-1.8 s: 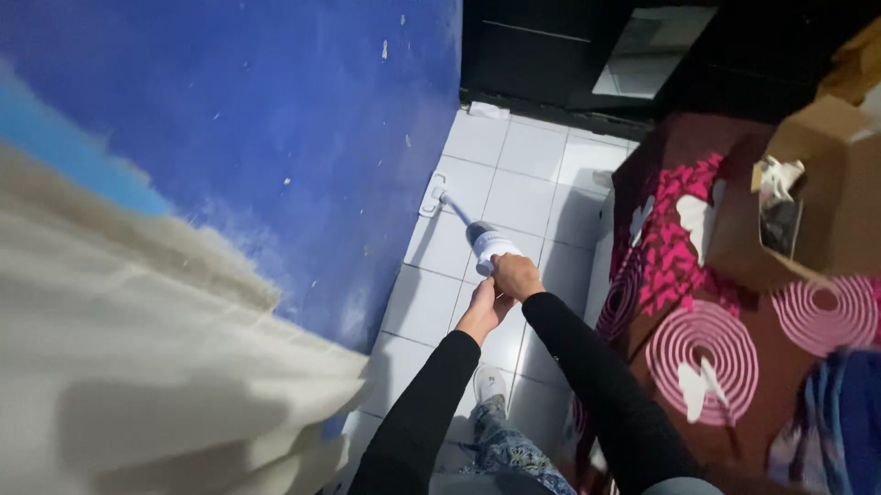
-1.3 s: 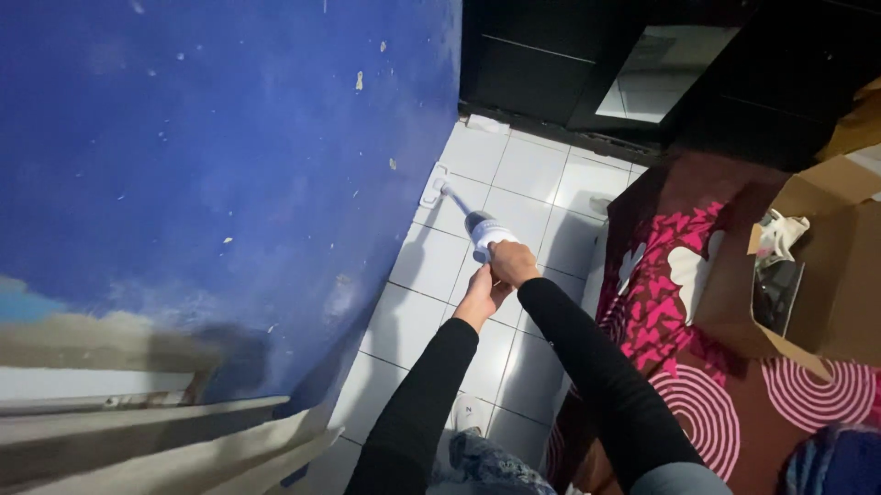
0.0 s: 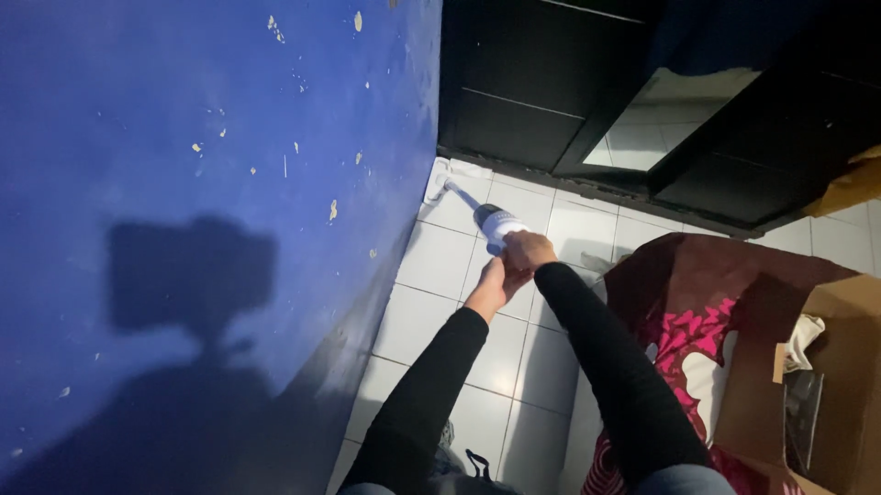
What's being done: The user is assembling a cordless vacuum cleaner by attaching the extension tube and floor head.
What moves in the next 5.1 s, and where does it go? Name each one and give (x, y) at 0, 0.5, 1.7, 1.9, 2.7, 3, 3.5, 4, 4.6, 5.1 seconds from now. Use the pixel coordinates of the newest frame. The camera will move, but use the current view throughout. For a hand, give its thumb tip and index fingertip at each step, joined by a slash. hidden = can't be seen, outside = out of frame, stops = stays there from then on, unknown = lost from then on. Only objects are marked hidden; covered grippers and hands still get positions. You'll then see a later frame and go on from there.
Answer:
white cordless stick vacuum: (487, 217) (503, 252) (562, 257) (583, 276) (639, 297) (631, 323) (607, 424) outside outside (534, 478)
left hand: (505, 247)/(523, 253) (525, 288)/(534, 292) (582, 299)/(576, 298) (599, 319)/(597, 319) (646, 338)/(642, 337) (636, 369)/(630, 363) (614, 479)/(604, 464) outside outside outside
right hand: (507, 251)/(509, 245) (519, 303)/(525, 290) (563, 297)/(570, 300) (581, 317)/(586, 322) (621, 335)/(622, 336) (609, 363)/(611, 363) (584, 474)/(592, 469) outside outside outside

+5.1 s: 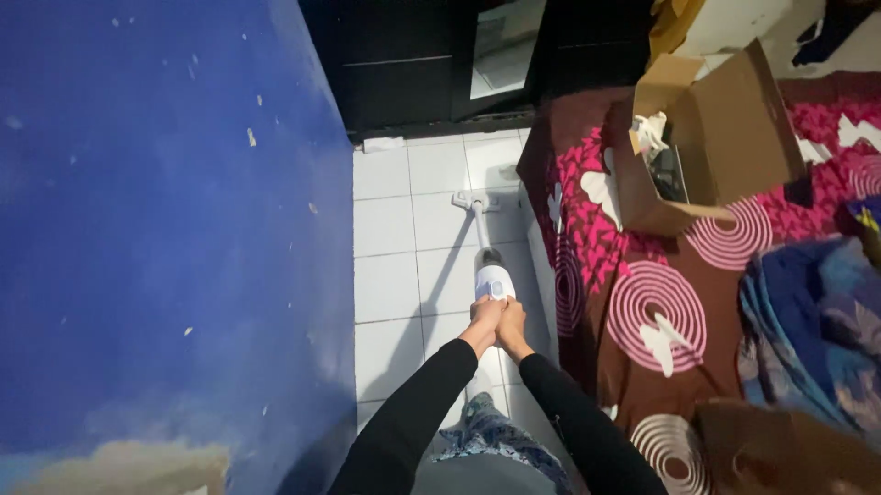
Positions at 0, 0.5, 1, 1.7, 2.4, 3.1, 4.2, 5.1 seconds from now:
white cordless stick vacuum: (489, 260) (495, 216) (498, 251) (475, 335) (457, 242) (461, 167) (544, 326) (556, 449)
left hand: (505, 299)/(505, 298) (510, 247)/(510, 247) (522, 285)/(515, 286) (504, 367)/(503, 364) (483, 269)/(480, 268) (478, 199)/(469, 199) (563, 375)/(557, 363) outside
right hand: (492, 299)/(497, 300) (495, 252)/(501, 254) (508, 296)/(511, 298) (483, 383)/(489, 377) (467, 277)/(475, 275) (467, 197)/(476, 198) (545, 374)/(551, 372) (516, 483)/(505, 486)

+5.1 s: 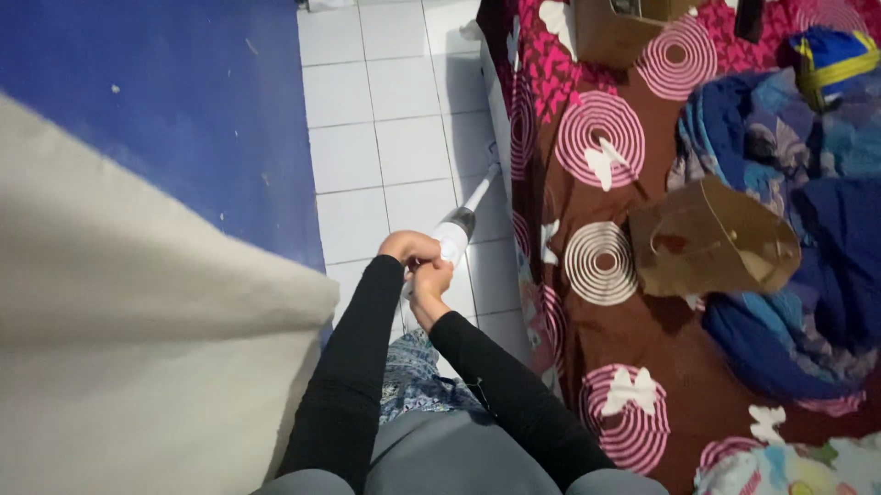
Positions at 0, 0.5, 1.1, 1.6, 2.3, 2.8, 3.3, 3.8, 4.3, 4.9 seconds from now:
white cordless stick vacuum: (460, 223) (445, 272) (427, 279) (476, 314) (517, 352) (466, 287) (528, 327) (478, 310) (489, 307) (555, 338)
left hand: (441, 264)/(433, 270) (431, 305)/(423, 313) (413, 316)/(405, 321) (523, 354)/(531, 365) (590, 396)/(598, 398) (518, 314)/(518, 314) (624, 351)/(628, 350) (569, 325)/(576, 320) (581, 329)/(598, 322) (663, 374)/(673, 381)
right hand: (425, 253)/(416, 256) (415, 285)/(409, 288) (396, 299)/(393, 304) (503, 353)/(495, 356) (572, 417)/(569, 407) (503, 333)/(502, 327) (612, 377)/(604, 366) (569, 351)/(547, 321) (583, 351)/(577, 335) (669, 401)/(669, 393)

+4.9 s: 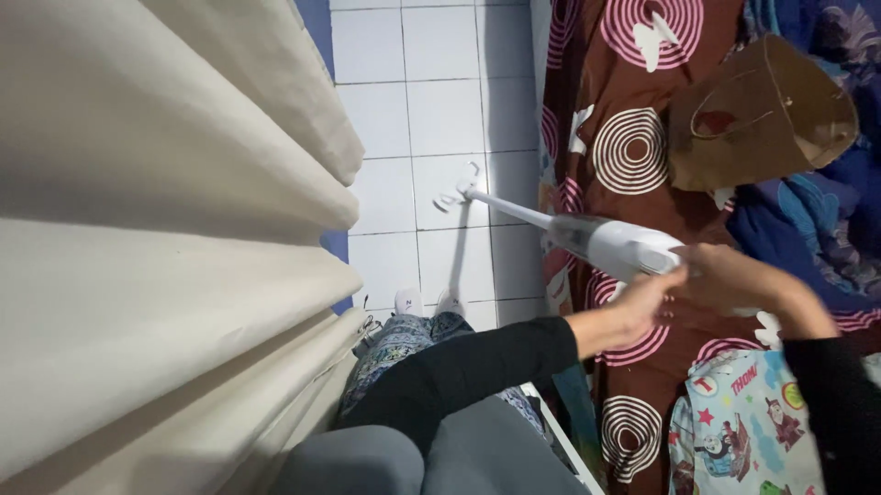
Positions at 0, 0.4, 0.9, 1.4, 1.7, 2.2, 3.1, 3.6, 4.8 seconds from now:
white cordless stick vacuum: (574, 234) (532, 216) (515, 153) (481, 47) (471, 7) outside outside outside outside
left hand: (682, 268)/(692, 279) (605, 261)/(611, 266) (559, 179)/(557, 184) (501, 70)/(496, 77) (485, 30)/(482, 38) outside outside outside outside
right hand: (684, 293)/(685, 288) (580, 271)/(587, 266) (538, 189)/(535, 202) (476, 82)/(482, 91) (462, 49)/(467, 60) outside outside outside outside

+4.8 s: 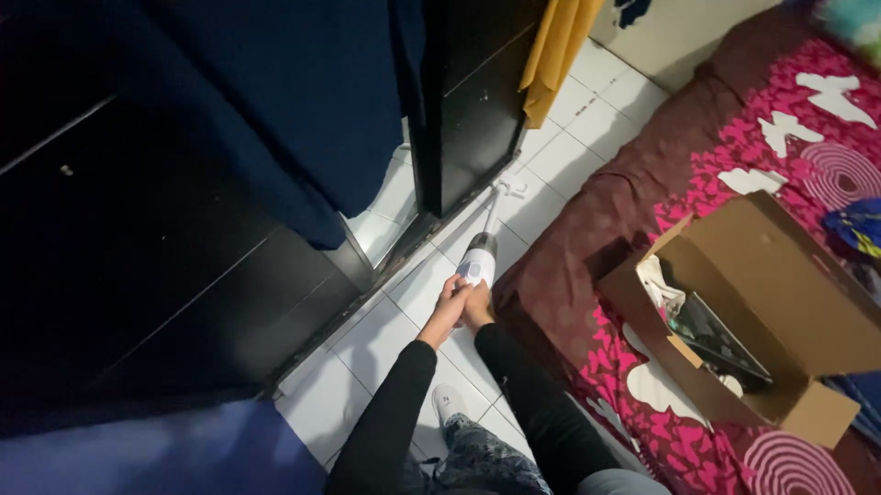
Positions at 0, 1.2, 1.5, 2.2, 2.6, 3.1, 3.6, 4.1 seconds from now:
white cordless stick vacuum: (482, 245) (432, 258) (473, 237) (532, 205) (484, 225) (449, 241) (472, 254) (509, 275)
left hand: (471, 286)/(461, 274) (425, 298)/(420, 300) (458, 269)/(452, 255) (510, 244)/(507, 247) (465, 240)/(462, 251) (429, 253)/(423, 260) (448, 273)/(449, 272) (497, 319)/(501, 317)
right hand: (459, 278)/(468, 282) (409, 286)/(408, 290) (450, 263)/(449, 274) (506, 235)/(509, 240) (447, 240)/(441, 246) (407, 249)/(408, 244) (437, 261)/(434, 268) (491, 313)/(485, 309)

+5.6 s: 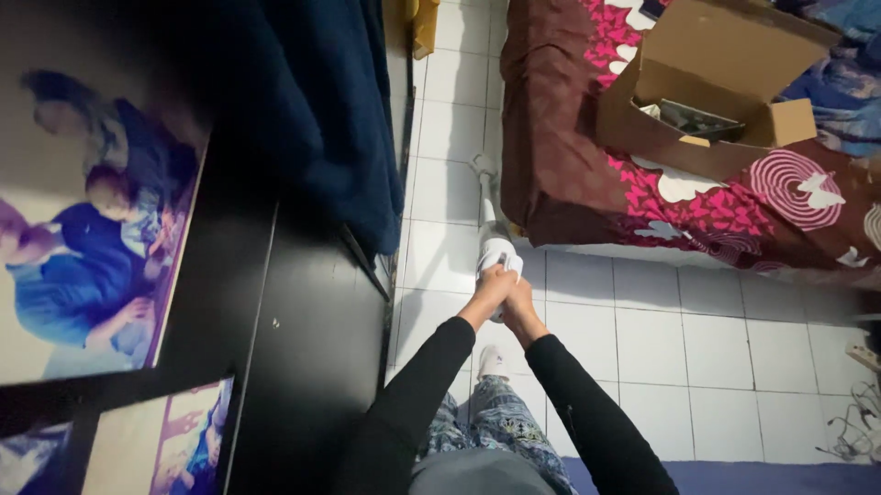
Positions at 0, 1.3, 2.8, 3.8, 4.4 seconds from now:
white cordless stick vacuum: (493, 235) (520, 195) (515, 116) (525, 85) (487, 66)
left hand: (515, 276)/(510, 278) (551, 230)/(545, 228) (535, 144)/(531, 149) (549, 108)/(539, 110) (505, 88)/(500, 89)
right hand: (499, 270)/(494, 278) (532, 237)/(527, 242) (516, 154)/(516, 161) (537, 115)/(532, 113) (491, 92)/(488, 100)

